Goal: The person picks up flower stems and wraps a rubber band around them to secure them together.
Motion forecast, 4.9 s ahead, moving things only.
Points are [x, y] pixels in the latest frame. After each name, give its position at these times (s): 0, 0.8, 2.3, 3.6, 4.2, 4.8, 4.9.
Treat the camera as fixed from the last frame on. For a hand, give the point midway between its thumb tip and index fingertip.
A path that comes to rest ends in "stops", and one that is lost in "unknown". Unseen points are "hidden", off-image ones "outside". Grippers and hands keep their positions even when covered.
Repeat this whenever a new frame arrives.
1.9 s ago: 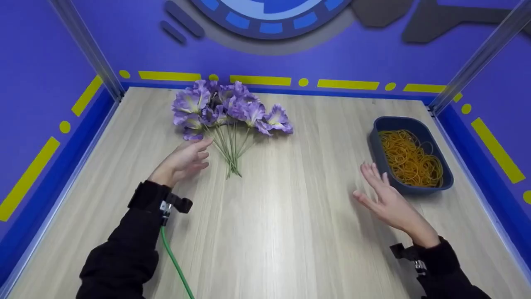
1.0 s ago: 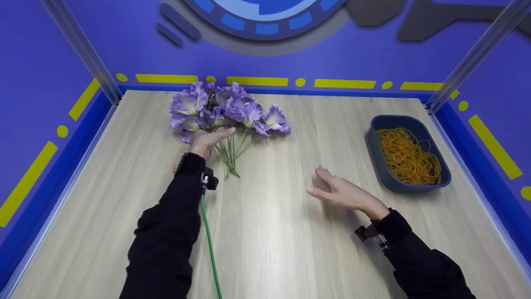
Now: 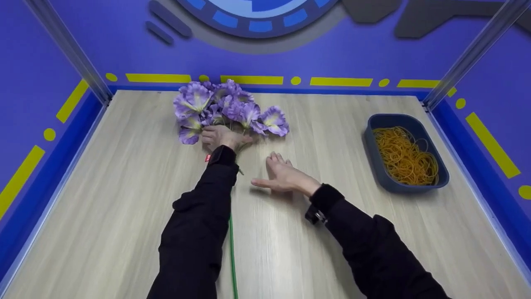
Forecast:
bunch of purple flowers: [224, 117] [220, 109] [232, 96] [208, 141] [208, 141] [173, 144] [172, 144]
left hand: [231, 136] [231, 137] [263, 133] [244, 152] [234, 151] [200, 148] [199, 147]
right hand: [264, 171] [254, 169] [258, 162] [271, 180] [271, 187] [335, 169] [360, 160]

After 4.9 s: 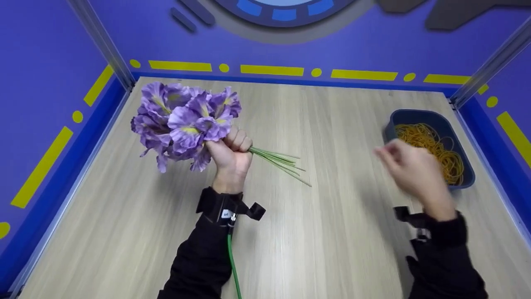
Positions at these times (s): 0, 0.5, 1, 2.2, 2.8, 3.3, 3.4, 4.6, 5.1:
bunch of purple flowers: [195, 130] [196, 130] [197, 131] [199, 130] [200, 129] [201, 129] [202, 129] [207, 129] [207, 129]
yellow rubber band: hidden hidden hidden [423, 138] [351, 158] [320, 169] [316, 168] [306, 167] [305, 164]
right hand: [382, 155] [437, 173] [435, 178] [425, 136] [353, 147] [322, 159] [319, 160] [317, 157] [319, 169]

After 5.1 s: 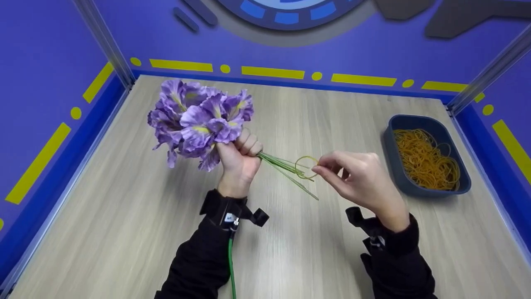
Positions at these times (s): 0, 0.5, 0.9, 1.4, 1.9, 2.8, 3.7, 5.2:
bunch of purple flowers: [209, 130] [215, 129] [226, 130] [227, 129] [222, 130] [255, 135] [197, 138] [207, 139]
yellow rubber band: [306, 167] [299, 171] [299, 170] [301, 170] [303, 169] [312, 179] [274, 170] [287, 184]
left hand: [233, 136] [239, 137] [248, 141] [247, 141] [246, 140] [274, 150] [225, 140] [233, 150]
right hand: [320, 172] [311, 170] [308, 170] [315, 167] [321, 163] [314, 159] [274, 198] [270, 191]

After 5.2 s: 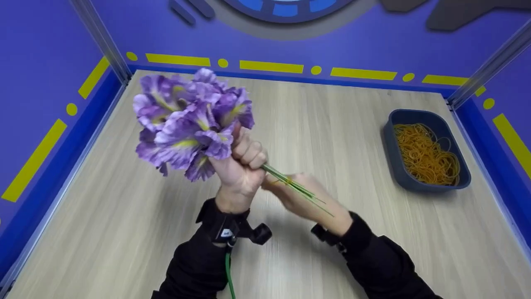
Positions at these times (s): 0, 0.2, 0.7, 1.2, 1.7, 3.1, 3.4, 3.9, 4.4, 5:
bunch of purple flowers: [203, 135] [180, 135] [178, 135] [209, 126] [224, 133] [174, 146] [173, 145] [176, 145] [171, 141] [164, 144]
yellow rubber band: [286, 180] [273, 170] [272, 171] [287, 176] [298, 185] [278, 171] [280, 168] [284, 166] [281, 166] [280, 176]
left hand: [231, 146] [216, 143] [216, 140] [236, 142] [248, 148] [215, 153] [214, 155] stops
right hand: [269, 187] [265, 199] [275, 205] [301, 178] [298, 162] [287, 198] [312, 185] [329, 176] [328, 174] [322, 186]

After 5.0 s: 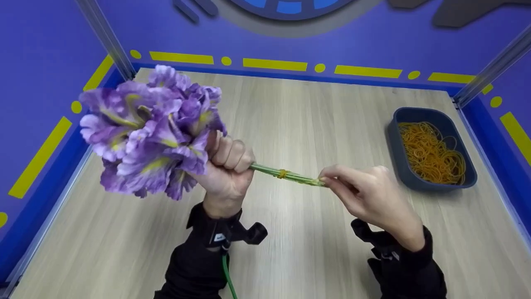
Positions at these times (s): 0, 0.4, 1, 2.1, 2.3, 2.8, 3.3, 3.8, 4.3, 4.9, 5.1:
bunch of purple flowers: [168, 141] [179, 137] [191, 134] [205, 135] [205, 135] [204, 134] [204, 135] [225, 133] [232, 130] [236, 127] [236, 127]
yellow rubber band: [284, 174] [287, 179] [291, 180] [301, 187] [302, 186] [297, 181] [297, 172] [306, 181] [303, 177] hidden hidden
left hand: [214, 153] [222, 152] [227, 147] [238, 150] [239, 149] [236, 142] [242, 137] [255, 142] [257, 138] stops
right hand: [326, 184] [324, 187] [319, 186] [311, 187] [310, 185] [311, 183] [315, 175] [299, 188] stops

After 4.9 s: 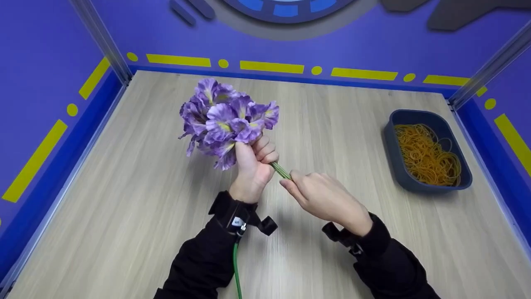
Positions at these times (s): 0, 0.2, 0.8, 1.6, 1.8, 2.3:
bunch of purple flowers: [233, 130] [233, 129] [261, 112] [346, 97] [350, 105] [340, 115]
left hand: [257, 141] [258, 140] [288, 133] [347, 132] [352, 137] [342, 147]
right hand: [295, 191] [293, 191] [304, 185] [344, 162] [350, 164] [344, 170]

